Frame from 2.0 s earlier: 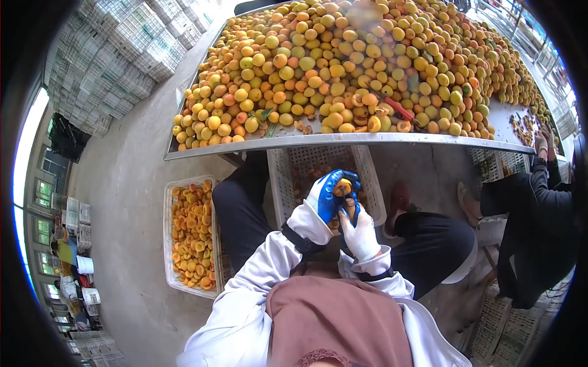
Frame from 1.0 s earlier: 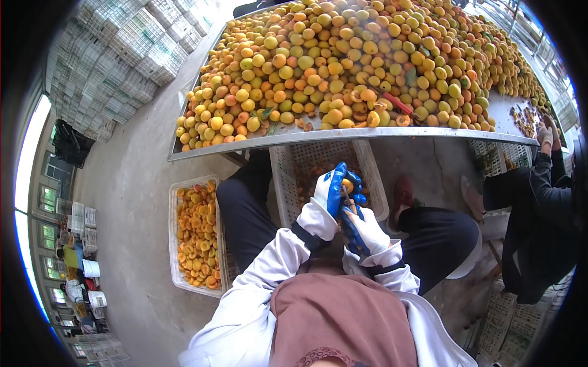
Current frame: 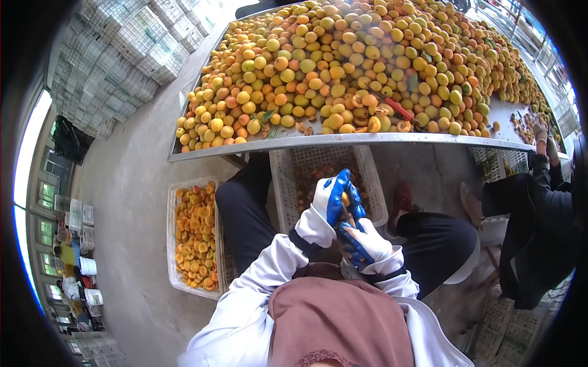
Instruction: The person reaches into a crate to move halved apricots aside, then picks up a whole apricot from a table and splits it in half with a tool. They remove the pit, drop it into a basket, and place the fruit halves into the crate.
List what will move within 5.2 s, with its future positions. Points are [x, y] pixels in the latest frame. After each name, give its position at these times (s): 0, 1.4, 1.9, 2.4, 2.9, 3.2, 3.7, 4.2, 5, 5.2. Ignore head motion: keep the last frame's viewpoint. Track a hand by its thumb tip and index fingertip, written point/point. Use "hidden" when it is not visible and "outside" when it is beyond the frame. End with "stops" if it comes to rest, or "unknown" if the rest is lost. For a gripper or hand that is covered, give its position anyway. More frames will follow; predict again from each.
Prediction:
wooden-handled pitting tool: [349, 217] [345, 226] [349, 211] [348, 211] [343, 221] [344, 223] [352, 206] [341, 215] [360, 205] [354, 204]
apricot half: [345, 198] [337, 201] [339, 194] [342, 194] [342, 201] [340, 201] [318, 174] [195, 204] [189, 202] hidden
left hand: [344, 172]/[352, 194] [342, 178]/[344, 195] [336, 169]/[350, 185] [341, 172]/[352, 189] [344, 178]/[355, 195] [345, 177]/[355, 194] [307, 156]/[325, 159] [181, 197]/[194, 187] [185, 194]/[187, 187] [194, 187]/[189, 180]
right hand: [343, 227]/[340, 232] [339, 240]/[332, 226] [341, 227]/[338, 219] [344, 223]/[346, 213] [336, 232]/[334, 218] [342, 240]/[332, 223] [343, 218]/[348, 217] [335, 225]/[344, 218] [349, 213]/[354, 206] [345, 215]/[349, 207]

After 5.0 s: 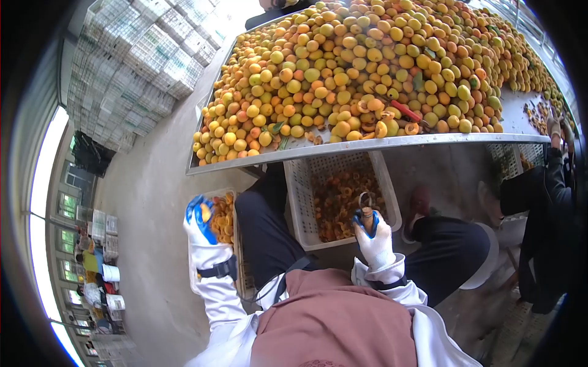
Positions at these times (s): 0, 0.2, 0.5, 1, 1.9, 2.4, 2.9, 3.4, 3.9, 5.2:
wooden-handled pitting tool: [367, 213] [361, 212] [364, 212] [364, 212] [362, 210] [362, 216] [353, 223] [361, 216] [360, 223] [356, 215]
apricot half: hidden hidden hidden [330, 121] [354, 191] [360, 197] [348, 199] [357, 195] [361, 204] hidden
left hand: [201, 205]/[203, 199] [209, 199]/[204, 193] [332, 133]/[315, 130] [335, 123]/[331, 121] [347, 171]/[365, 181] [357, 176]/[367, 190] [347, 169]/[356, 188] [351, 174]/[368, 189] [359, 182]/[371, 197] [297, 141]/[291, 124]
right hand: [356, 221]/[361, 214] [352, 222]/[357, 215] [355, 221]/[360, 215] [355, 222]/[360, 217] [356, 219]/[354, 219] [355, 222]/[351, 228] [348, 233]/[344, 237] [358, 223]/[353, 234] [355, 231]/[353, 237] [348, 226]/[352, 224]

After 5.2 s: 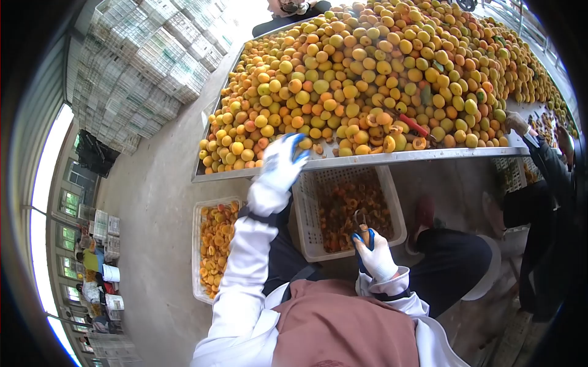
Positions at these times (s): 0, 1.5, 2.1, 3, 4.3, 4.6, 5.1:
wooden-handled pitting tool: [363, 228] [364, 229] [358, 233] [358, 230] [366, 228] [362, 233] [362, 242]
apricot half: hidden hidden [310, 133] [352, 215] [361, 210] [358, 215] [356, 212]
left hand: [306, 155]/[301, 138] [345, 122]/[358, 102] [297, 128]/[318, 120] [343, 194]/[363, 209] [362, 193]/[374, 205] [354, 186]/[367, 209] [348, 179]/[357, 208]
right hand: [355, 240]/[358, 238] [357, 237]/[363, 237] [351, 242]/[357, 237] [355, 239]/[353, 236] [360, 236]/[357, 245] [356, 239]/[354, 248] [371, 247]/[359, 257]

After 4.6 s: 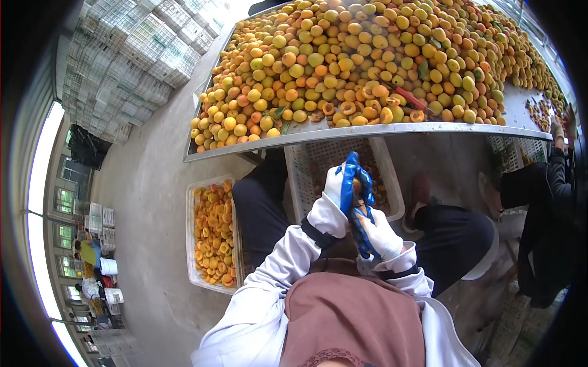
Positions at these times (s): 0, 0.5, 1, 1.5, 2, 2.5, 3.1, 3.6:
apricot half: [329, 108] [329, 108] [329, 108] [333, 129] [336, 150] [339, 170] [353, 187] hidden
left hand: [353, 155]/[366, 179] [347, 146]/[357, 177] [208, 181]/[200, 181] [320, 109]/[320, 94] [328, 116]/[325, 107] [331, 152]/[347, 157] [348, 160]/[359, 179] [348, 159]/[349, 186]
right hand: [355, 211]/[353, 220] [372, 218]/[359, 229] [351, 216]/[360, 214] [352, 219]/[360, 214] [355, 207]/[361, 199] [351, 211]/[349, 205] [355, 208]/[353, 206] [355, 216]/[348, 217]

